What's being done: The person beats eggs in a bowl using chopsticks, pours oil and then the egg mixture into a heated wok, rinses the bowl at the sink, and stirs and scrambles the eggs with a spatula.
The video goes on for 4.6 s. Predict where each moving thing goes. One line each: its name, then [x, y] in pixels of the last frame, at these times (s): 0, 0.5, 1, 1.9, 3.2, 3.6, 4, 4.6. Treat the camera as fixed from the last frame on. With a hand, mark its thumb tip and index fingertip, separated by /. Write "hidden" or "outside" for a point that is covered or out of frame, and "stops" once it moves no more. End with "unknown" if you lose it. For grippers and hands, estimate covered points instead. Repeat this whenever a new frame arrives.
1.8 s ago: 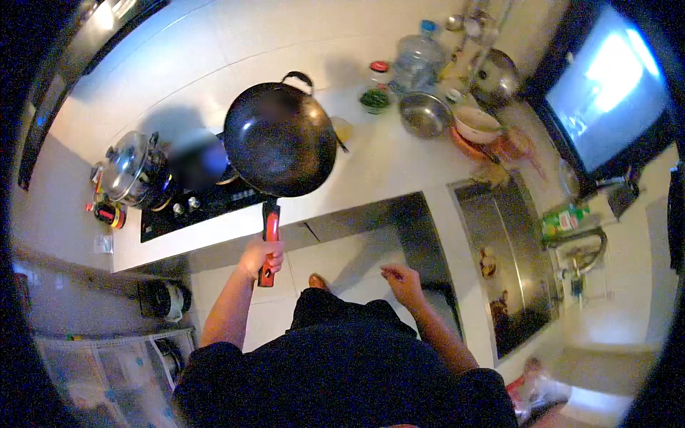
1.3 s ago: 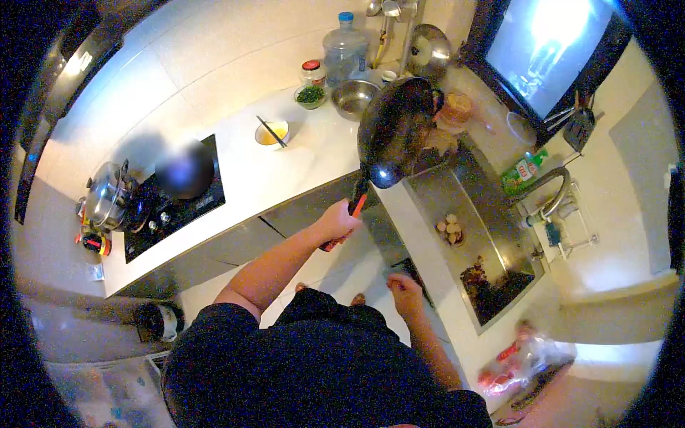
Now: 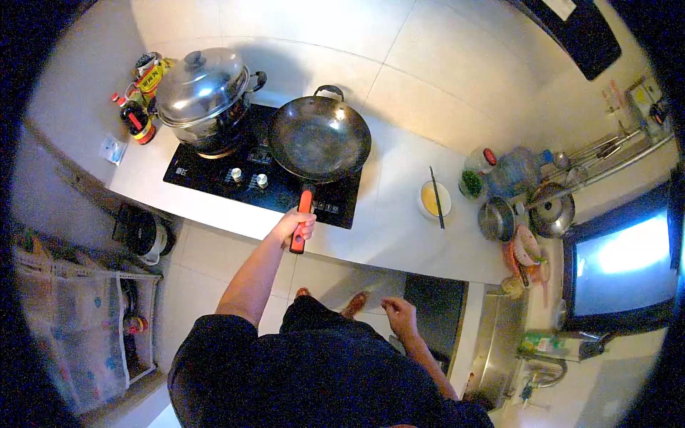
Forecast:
large dark soy sauce bottle with red cap and handle: [135, 119] [135, 119] [135, 119] [135, 119] [131, 122] [121, 131] stops
oil dispenser with green lid: hidden hidden hidden hidden [130, 104] [130, 104] [131, 102] [137, 139]
left hand: [315, 215]/[309, 216] [327, 209]/[323, 219] [301, 226]/[299, 227] [149, 285]/[152, 284] [97, 198]/[99, 198] [103, 194]/[105, 194] [100, 208]/[103, 208] [116, 189]/[118, 189]
right hand: [386, 302]/[385, 299] [385, 271]/[381, 266] [395, 257]/[391, 255] [189, 225]/[181, 219] [130, 126]/[134, 125] [126, 132]/[129, 129] [130, 107]/[133, 112] [141, 144]/[142, 154]

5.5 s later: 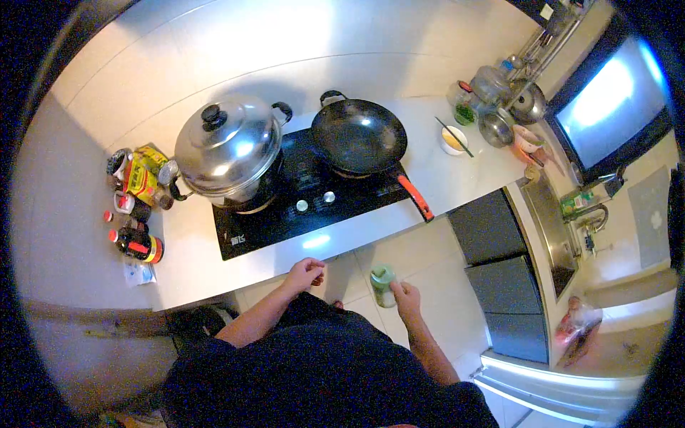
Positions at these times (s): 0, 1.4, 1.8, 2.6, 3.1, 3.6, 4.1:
oil dispenser with green lid: [383, 286] [314, 267] [282, 274] [272, 275] [284, 285] [399, 321] [436, 292]
left hand: [321, 270]/[322, 267] [198, 254]/[199, 252] [184, 199]/[174, 192] [180, 188]/[172, 184] [223, 281]/[221, 276] [301, 305]/[301, 301] [348, 274]/[347, 271]
right hand: [392, 284]/[395, 295] [331, 253]/[336, 261] [302, 266]/[303, 271] [290, 272]/[293, 269] [300, 293]/[308, 288] [423, 320]/[413, 328] [455, 296]/[444, 303]

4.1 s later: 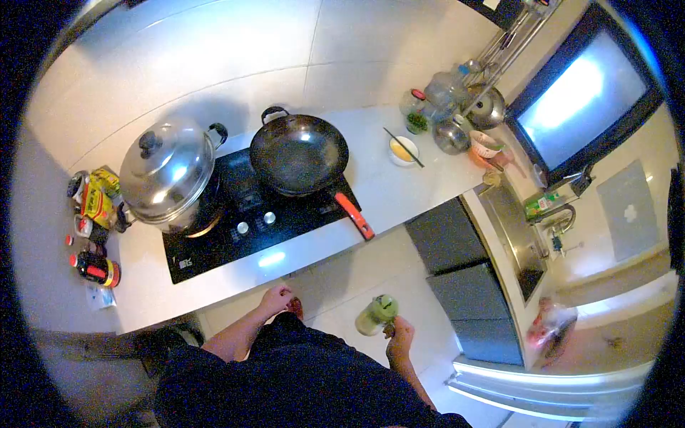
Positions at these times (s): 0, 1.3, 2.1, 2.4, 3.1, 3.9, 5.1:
black wok with red handle: [299, 154] [299, 154] [299, 154] [299, 154] [299, 154] [302, 151] [372, 134]
oil dispenser with green lid: [377, 315] [411, 254] [433, 250] [433, 246] [429, 242] [435, 216] [471, 210]
left hand: [291, 296]/[291, 293] [305, 335]/[305, 335] [307, 324]/[305, 323] [314, 315]/[312, 316] [318, 297]/[317, 300] [347, 199]/[345, 207] [412, 193]/[406, 196]
right hand: [399, 318]/[389, 325] [427, 249]/[426, 262] [449, 246]/[448, 259] [448, 241]/[447, 253] [444, 236]/[440, 246] [452, 210]/[448, 220] [486, 205]/[483, 215]

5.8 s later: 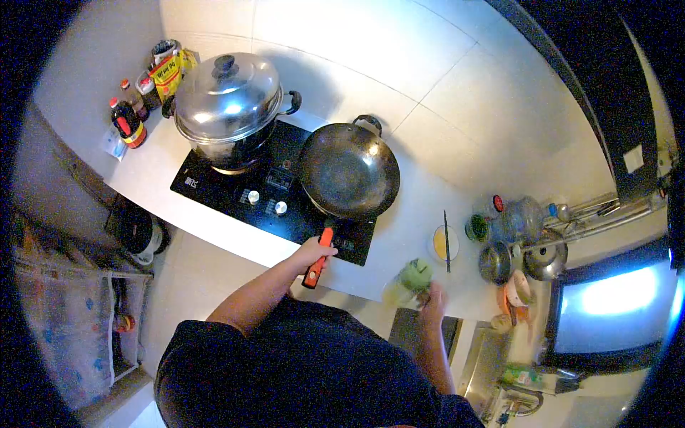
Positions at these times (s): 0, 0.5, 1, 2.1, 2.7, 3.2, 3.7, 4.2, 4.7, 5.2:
oil dispenser with green lid: [408, 282] [398, 202] [365, 174] [366, 155] [379, 186] [395, 166] [386, 176] [369, 165] [154, 195] [150, 121]
left hand: [337, 252]/[331, 250] [328, 252]/[326, 254] [271, 250]/[274, 249] [255, 254]/[259, 253] [260, 249]/[264, 249] [256, 253]/[260, 252] [251, 255]/[256, 254] [244, 267]/[248, 267] [164, 273]/[168, 271] [99, 272]/[103, 271]
right hand: [434, 282]/[427, 288] [395, 178]/[410, 186] [349, 155]/[367, 159] [348, 129]/[369, 134] [364, 168]/[385, 171] [380, 141]/[400, 142] [375, 149]/[394, 158] [396, 152]/[399, 161] [160, 174]/[163, 184] [153, 119]/[153, 124]

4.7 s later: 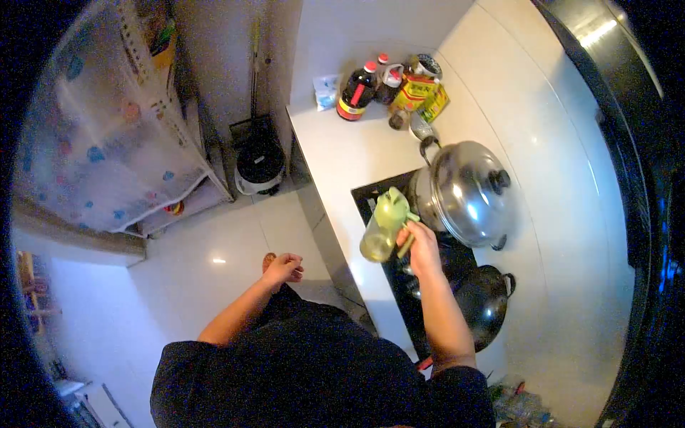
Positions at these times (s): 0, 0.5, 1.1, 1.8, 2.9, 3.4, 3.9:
oil dispenser with green lid: [384, 225] [381, 117] [389, 101] stops
pair of dark chopsticks: [482, 395] [482, 395] [482, 395] [482, 395] [491, 407] [498, 412] [488, 423]
left hand: [298, 261]/[300, 260] [221, 181]/[224, 183] [259, 152]/[260, 156] [328, 297]/[329, 296] [446, 410]/[441, 404] [469, 399]/[464, 388] [467, 404]/[470, 393]
right hand: [411, 222]/[405, 231] [387, 121]/[383, 124] [361, 144]/[364, 144] [320, 368]/[326, 367] [473, 417]/[476, 414] [493, 413]/[495, 412] [484, 422]/[485, 421]

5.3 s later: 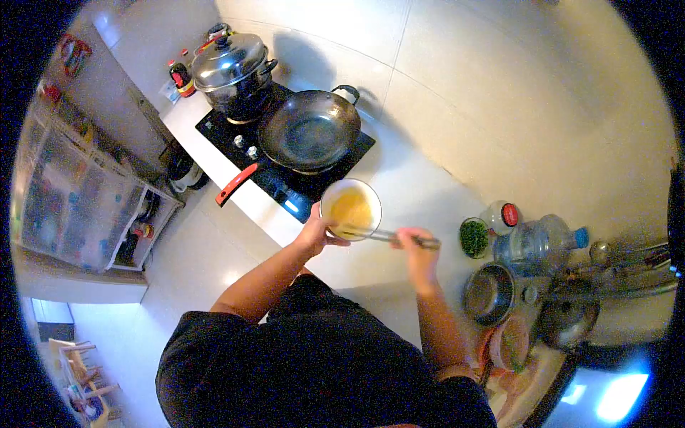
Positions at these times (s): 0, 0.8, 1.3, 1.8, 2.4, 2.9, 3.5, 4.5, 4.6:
black wok with red handle: [309, 131] [309, 131] [309, 131] [309, 131] [304, 126] [318, 117] [299, 126] [308, 128] [311, 129]
white bowl of beaten egg: [350, 210] [279, 117] [267, 117] [250, 132] [188, 119] [186, 112] [195, 116] [213, 114] [215, 112]
pair of dark chopsticks: [391, 236] [317, 137] [273, 125] [206, 157] [181, 150] [176, 142] [181, 145] [197, 140] [200, 138]
left hand: [338, 223]/[331, 200] [265, 122]/[268, 113] [255, 123]/[260, 119] [239, 147]/[237, 139] [181, 130]/[189, 122] [177, 123]/[188, 114] [185, 127]/[197, 118] [202, 124]/[213, 115] [205, 122]/[215, 114]
right hand: [405, 234]/[404, 233] [315, 125]/[316, 124] [274, 125]/[275, 122] [202, 161]/[196, 155] [236, 159]/[237, 165] [236, 167]/[241, 169] [239, 173]/[244, 175] [243, 175]/[247, 180] [246, 178]/[249, 182]

